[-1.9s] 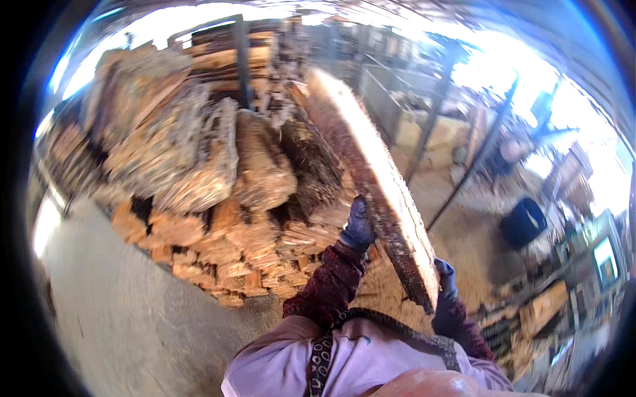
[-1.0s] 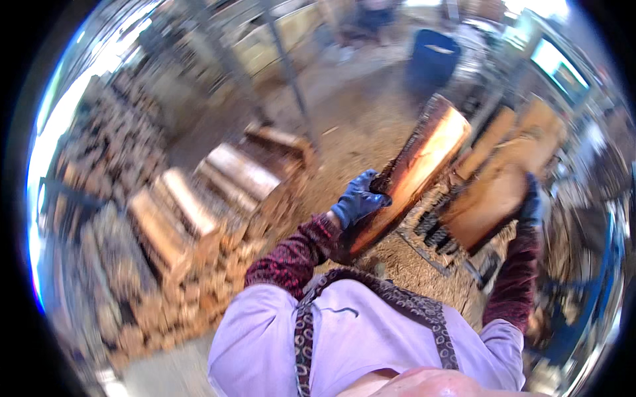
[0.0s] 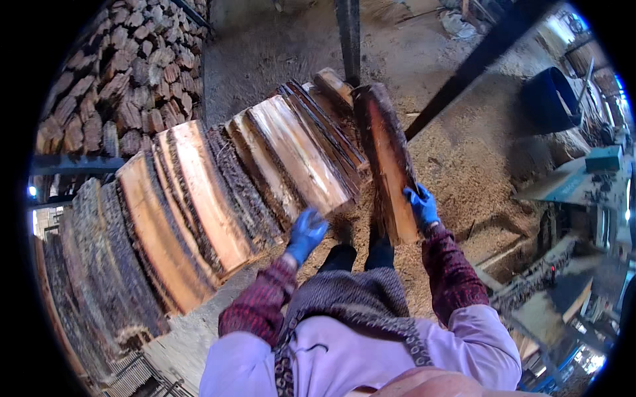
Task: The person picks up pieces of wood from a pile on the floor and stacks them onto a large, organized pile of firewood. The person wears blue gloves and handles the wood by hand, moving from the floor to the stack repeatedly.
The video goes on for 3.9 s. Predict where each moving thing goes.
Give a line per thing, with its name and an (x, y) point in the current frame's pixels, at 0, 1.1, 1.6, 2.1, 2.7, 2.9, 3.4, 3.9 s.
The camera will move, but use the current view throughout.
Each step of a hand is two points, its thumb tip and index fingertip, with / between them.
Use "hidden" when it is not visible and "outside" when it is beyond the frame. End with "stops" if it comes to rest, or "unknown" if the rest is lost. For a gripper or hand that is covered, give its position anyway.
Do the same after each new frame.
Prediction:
narrow reddish dark-edged slab: (388, 164) (387, 128) stops
bunch of pale wood slabs: (290, 159) (285, 145) (303, 231) (458, 350) (569, 311) (566, 314) (559, 334) (559, 334)
bunch of wide brown wood slabs: (326, 134) (326, 134) (326, 134) (326, 134) (326, 134) (326, 134) (326, 134) (321, 167)
left hand: (325, 218)/(315, 204) (302, 188)/(307, 191) (317, 271)/(325, 260) (392, 353)/(408, 333) (460, 338)/(469, 321) (373, 296)/(371, 287) (336, 248)/(338, 251) (317, 212)/(327, 212)
right hand: (407, 188)/(407, 181) (316, 145)/(329, 132) (335, 221)/(333, 217) (459, 329)/(473, 315) (566, 309)/(568, 307) (565, 312)/(568, 311) (442, 277)/(460, 265) (325, 164)/(346, 140)

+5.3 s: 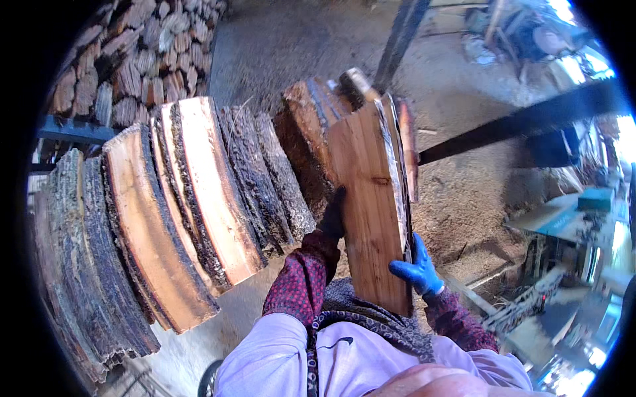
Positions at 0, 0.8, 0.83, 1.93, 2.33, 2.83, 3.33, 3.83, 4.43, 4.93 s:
bunch of wide brown wood slabs: (373, 203) (513, 355) (521, 373) (549, 355) stops
narrow bark-edged wood slab: (308, 129) (308, 129) (308, 129) (308, 129) (308, 129) (308, 129) (312, 138) (320, 135) (325, 201) (405, 139)
left hand: (341, 188)/(355, 186) outside/(515, 379) outside/(523, 390) (482, 365)/(495, 354) (413, 353)/(419, 334) (350, 320)/(350, 299) (335, 190)/(330, 194) (332, 166)/(328, 161) (307, 187)/(311, 172) (324, 167)/(317, 154)
right hand: (393, 268)/(407, 231) (494, 367)/(500, 347) (498, 379)/(505, 359) (500, 381)/(500, 376) (460, 357)/(464, 347) (396, 311)/(396, 288) (380, 199)/(375, 189) (386, 177)/(383, 172) (366, 214)/(358, 186) (406, 141)/(421, 128)

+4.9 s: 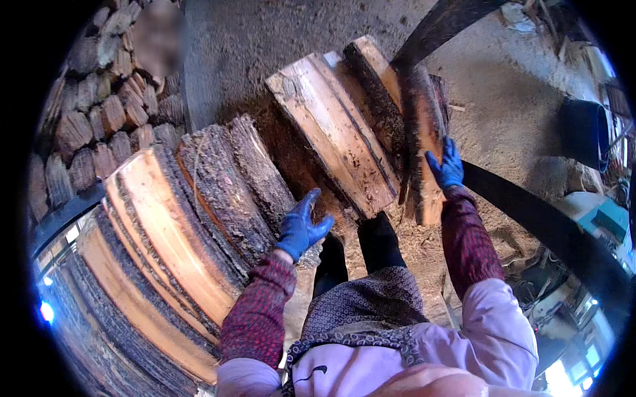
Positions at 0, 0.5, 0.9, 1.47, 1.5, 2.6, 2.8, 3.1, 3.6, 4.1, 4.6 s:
bunch of orange-brown wood slabs: (333, 137) (323, 134) (327, 139) (360, 228) (362, 230) outside outside (543, 367) (534, 374) stops
pale streaked wood slabs: (343, 74) (343, 74) (343, 74) (343, 74) (343, 74) (343, 74) (343, 74) (343, 74) (343, 74) (353, 124) (350, 125)
left hand: (322, 212)/(313, 191) (326, 155)/(321, 158) (321, 159)/(319, 159) (341, 230)/(352, 223) (343, 233)/(352, 224) outside outside outside/(430, 390) (290, 321)/(275, 301) (214, 262)/(182, 244) (215, 268)/(182, 251)
right hand: (426, 154)/(445, 137) (362, 142)/(376, 130) (355, 152)/(352, 145) (384, 257)/(383, 244) (387, 264)/(387, 249) outside outside/(521, 394) (534, 378)/(536, 373) (438, 341)/(437, 332) (384, 177)/(376, 179) (381, 181)/(372, 186)

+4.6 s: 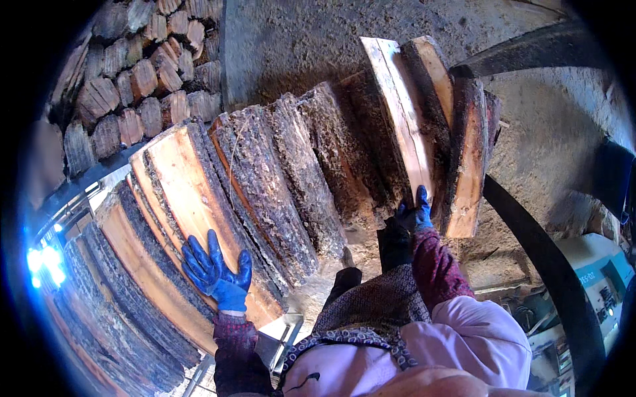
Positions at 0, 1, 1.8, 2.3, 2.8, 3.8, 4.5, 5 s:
pale streaked wood slabs: (399, 119) (387, 363) outside outside hidden hidden hidden hidden
bunch of bright cream wood slabs: (194, 208) (194, 208) (194, 208) (194, 208) (194, 208) (251, 249) (307, 301) (368, 383)
left hand: (241, 250)/(209, 230) (390, 306)/(401, 307) outside (319, 376)/(325, 362) (257, 338)/(261, 323) (227, 358)/(230, 339) (235, 361)/(244, 344) (357, 325)/(383, 316)
right hand: (422, 187)/(411, 189) (374, 379)/(384, 377) outside outside (315, 352)/(315, 334) (284, 302)/(284, 293) (332, 305)/(319, 300) (374, 396)/(380, 382)

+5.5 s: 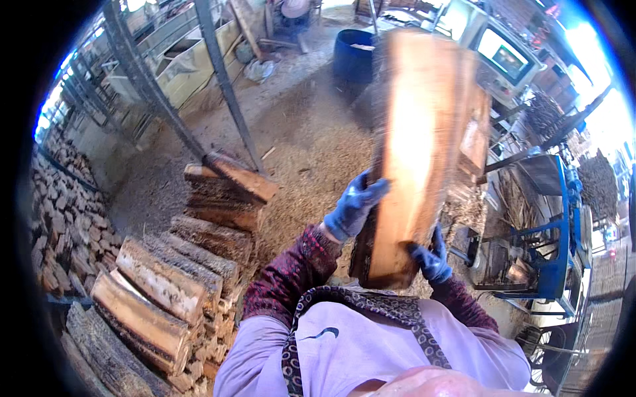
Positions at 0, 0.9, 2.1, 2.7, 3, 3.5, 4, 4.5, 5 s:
bunch of bright cream wood slabs: (415, 159) (503, 156) (503, 156) (503, 156) (503, 156) hidden hidden hidden hidden
wide orange bark-edged slabs: (139, 320) (139, 320) (154, 295) (373, 178) (518, 168) (486, 122) stops
pale sawdust-speckled wood slab: (162, 278) (162, 278) (162, 278) (162, 278) (162, 278) (162, 278) (163, 274) (170, 274) (338, 182)
left hand: (382, 186)/(387, 168) (219, 335)/(213, 327) (162, 339)/(158, 329) (340, 255)/(337, 224) (474, 268)/(484, 206) (266, 309)/(256, 294) (218, 350)/(218, 342) (163, 291)/(174, 276) (312, 173)/(348, 176)
right hand: (418, 247)/(430, 219) (262, 218)/(252, 202) (159, 289)/(161, 295) (402, 253)/(400, 223) (531, 202)/(520, 190) (385, 123)/(394, 99) (198, 287)/(197, 282) (204, 288)/(198, 274) (353, 253)/(334, 247)

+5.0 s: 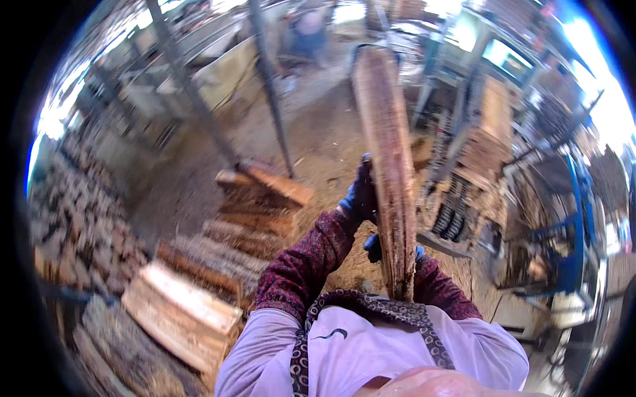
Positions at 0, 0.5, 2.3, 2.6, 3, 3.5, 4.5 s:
pale sawdust-speckled wood slab: (388, 169) (503, 118) hidden hidden hidden hidden (487, 108)
bunch of dark-edged wood slabs: (181, 316) (181, 316) (169, 280) (177, 283) (196, 280) (228, 251) (515, 122)
left hand: (366, 161)/(393, 165) (401, 200)/(403, 194) (188, 322)/(181, 313) (177, 324)/(177, 315) (194, 305)/(189, 298) (221, 275)/(200, 262) (455, 185)/(437, 146)
right hand: (399, 232)/(381, 231) (516, 126)/(511, 130) (197, 284)/(196, 298) (208, 297)/(205, 309) (184, 272)/(184, 272) (221, 243)/(218, 237) (541, 114)/(529, 115)

